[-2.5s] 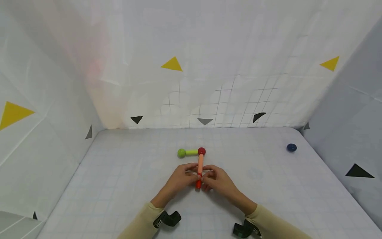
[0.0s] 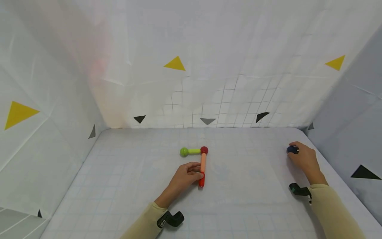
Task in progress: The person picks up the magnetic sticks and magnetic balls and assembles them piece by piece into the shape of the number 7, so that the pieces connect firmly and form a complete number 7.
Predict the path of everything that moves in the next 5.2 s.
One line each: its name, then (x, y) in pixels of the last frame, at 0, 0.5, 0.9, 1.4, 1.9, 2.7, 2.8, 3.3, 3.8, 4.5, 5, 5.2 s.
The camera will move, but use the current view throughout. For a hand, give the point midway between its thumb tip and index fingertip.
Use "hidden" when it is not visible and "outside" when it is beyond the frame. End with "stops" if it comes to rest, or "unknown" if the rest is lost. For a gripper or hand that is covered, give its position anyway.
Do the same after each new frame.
dark blue magnetic ball: (292, 149) (292, 148) (291, 147) (283, 145) (276, 143) (257, 148) (254, 148) (244, 154) (233, 162) (220, 173) (216, 179) (214, 181)
right hand: (295, 150) (295, 149) (293, 145) (286, 144) (279, 142) (260, 148) (257, 148) (246, 155) (235, 163) (222, 175) (218, 181) (216, 183)

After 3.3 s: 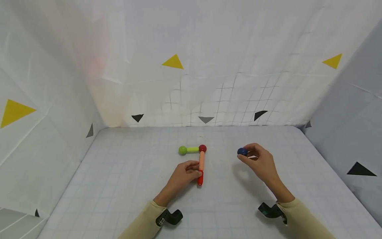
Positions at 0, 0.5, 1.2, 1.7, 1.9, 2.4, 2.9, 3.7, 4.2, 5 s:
dark blue magnetic ball: (242, 152) (231, 160) (219, 171) (214, 177) (213, 180) (209, 185) (205, 190) (202, 189) stops
right hand: (245, 153) (234, 161) (221, 173) (216, 179) (215, 181) (211, 186) (207, 191) (204, 190) stops

